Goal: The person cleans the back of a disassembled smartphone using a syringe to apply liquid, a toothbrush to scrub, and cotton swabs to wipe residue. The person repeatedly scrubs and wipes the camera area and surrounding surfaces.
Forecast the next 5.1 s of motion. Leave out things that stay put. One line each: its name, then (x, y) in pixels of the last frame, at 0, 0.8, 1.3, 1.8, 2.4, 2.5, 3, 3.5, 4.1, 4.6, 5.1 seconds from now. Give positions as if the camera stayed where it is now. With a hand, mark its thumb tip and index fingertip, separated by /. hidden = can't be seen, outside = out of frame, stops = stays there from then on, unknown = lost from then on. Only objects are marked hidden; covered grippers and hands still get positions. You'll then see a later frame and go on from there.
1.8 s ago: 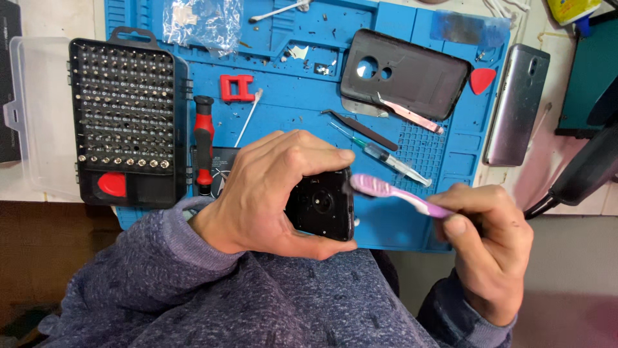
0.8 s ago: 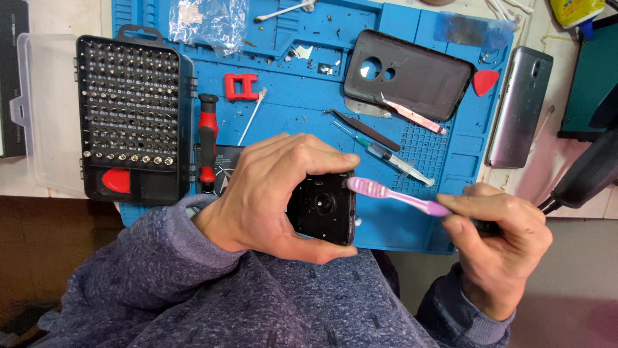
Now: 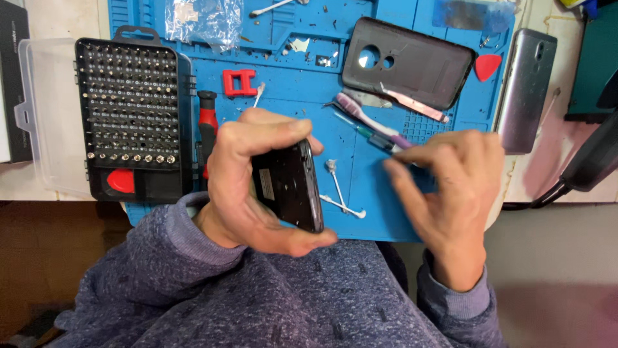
black disassembled smartphone: (287, 186) (284, 189) (298, 187) (314, 197) (315, 200) (315, 199) (323, 201) (326, 198) (326, 198) (326, 198) (333, 197)
cotton swab with dirty frayed tip: (337, 187) (349, 160) (383, 153) (385, 174) (371, 186) (370, 185) (419, 175) (396, 182) (388, 177) (392, 189) (376, 185)
left hand: (331, 242)/(295, 129) (336, 247)/(295, 135) (346, 239)/(314, 135) (360, 245)/(334, 150) (360, 246)/(337, 153) (359, 245)/(339, 154) (367, 241)/(351, 156) (367, 236)/(356, 153) (369, 238)/(357, 152) (369, 238)/(356, 153) (365, 231)/(361, 154)
right hand: (384, 158)/(406, 154) (369, 165)/(370, 168) (396, 157)/(410, 142) (399, 181)/(404, 173) (383, 184)/(397, 175) (379, 186)/(398, 176) (408, 176)/(440, 173) (387, 173)/(389, 176) (386, 174)/(405, 173) (385, 178)/(389, 184) (378, 171)/(387, 175)

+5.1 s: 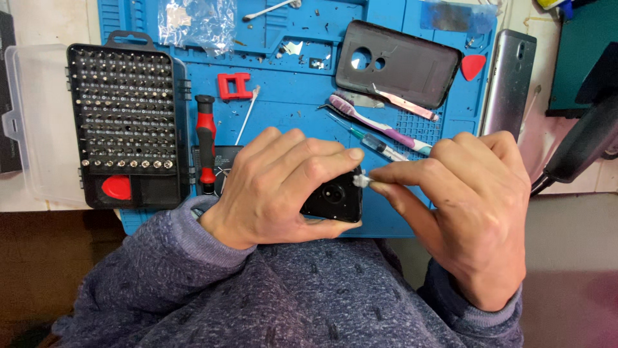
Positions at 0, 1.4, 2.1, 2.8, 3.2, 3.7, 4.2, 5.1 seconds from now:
cotton swab with dirty frayed tip: (375, 181) (383, 181) (378, 181) (395, 174) (374, 173) stops
right hand: (373, 168)/(382, 172) (369, 183)/(377, 180) (373, 185)/(386, 178) (384, 174)/(397, 169) (377, 173)/(366, 165) (369, 174)/(374, 173) (373, 172)/(377, 175) (372, 169)/(377, 170)

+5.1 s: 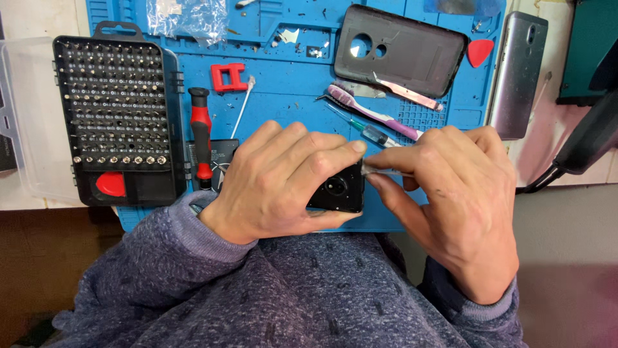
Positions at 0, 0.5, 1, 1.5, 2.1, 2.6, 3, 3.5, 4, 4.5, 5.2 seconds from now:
black disassembled smartphone: (334, 189) (336, 190) (310, 179) (314, 180) (319, 185) (324, 187) (326, 188) (318, 184) (321, 187) (319, 186) (308, 182)
pink and white toothbrush: (387, 121) (387, 121) (387, 121) (391, 122) (427, 167) (433, 174) (430, 178) (426, 176) (427, 179) (425, 181) (391, 120)
cotton swab with dirty frayed tip: (375, 170) (368, 173) (378, 165) (367, 155) stops
left hand: (365, 216)/(358, 144) (363, 218)/(359, 146) (354, 221)/(324, 129) (353, 234)/(333, 131) (354, 238)/(342, 139) (357, 240)/(349, 140) (360, 238)/(353, 144) (355, 236)/(341, 138) (355, 240)/(345, 142) (354, 241)/(341, 143) (350, 242)/(329, 134)
right hand: (373, 163)/(378, 163) (372, 166)/(382, 170) (367, 167)/(365, 160) (386, 134)/(407, 131) (452, 168)/(426, 162) (460, 179)/(456, 165) (451, 179)/(450, 169) (454, 182)/(442, 162) (450, 183)/(442, 164) (447, 183)/(440, 168) (358, 166)/(376, 156)

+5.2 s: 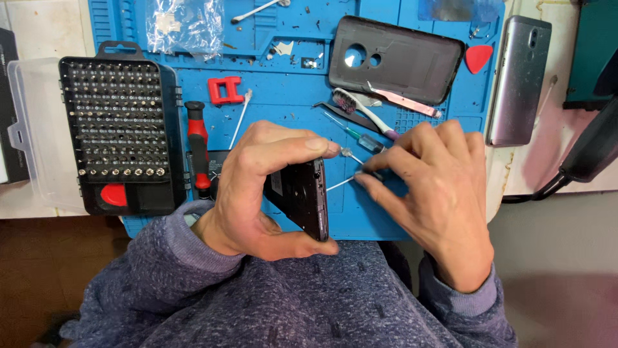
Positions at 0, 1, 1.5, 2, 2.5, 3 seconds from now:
black disassembled smartphone: (296, 194) (304, 212) stops
white cotton swab: (340, 184) (365, 212) (361, 207) (372, 212) (372, 214) (370, 217)
left hand: (339, 254)/(315, 147) (338, 269)/(330, 166) (343, 267)/(331, 170) stops
right hand: (354, 174)/(372, 164) (364, 217)/(384, 210) (365, 211)/(376, 205) (377, 215)/(390, 208) (369, 219)/(390, 208) (370, 223)/(386, 216)

